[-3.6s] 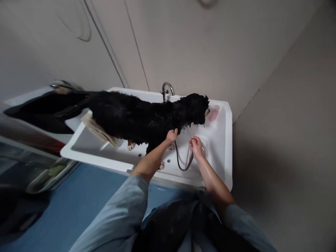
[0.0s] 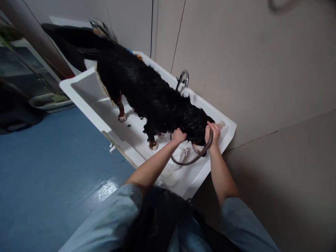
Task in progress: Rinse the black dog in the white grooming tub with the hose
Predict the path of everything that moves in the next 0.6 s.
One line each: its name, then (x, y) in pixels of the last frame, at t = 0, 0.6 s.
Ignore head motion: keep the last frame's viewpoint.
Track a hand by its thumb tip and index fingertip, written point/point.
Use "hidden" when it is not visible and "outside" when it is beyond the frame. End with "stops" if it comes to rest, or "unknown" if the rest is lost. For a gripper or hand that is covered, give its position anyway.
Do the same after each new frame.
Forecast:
left hand: (186, 134)/(182, 130) (200, 132)/(195, 122)

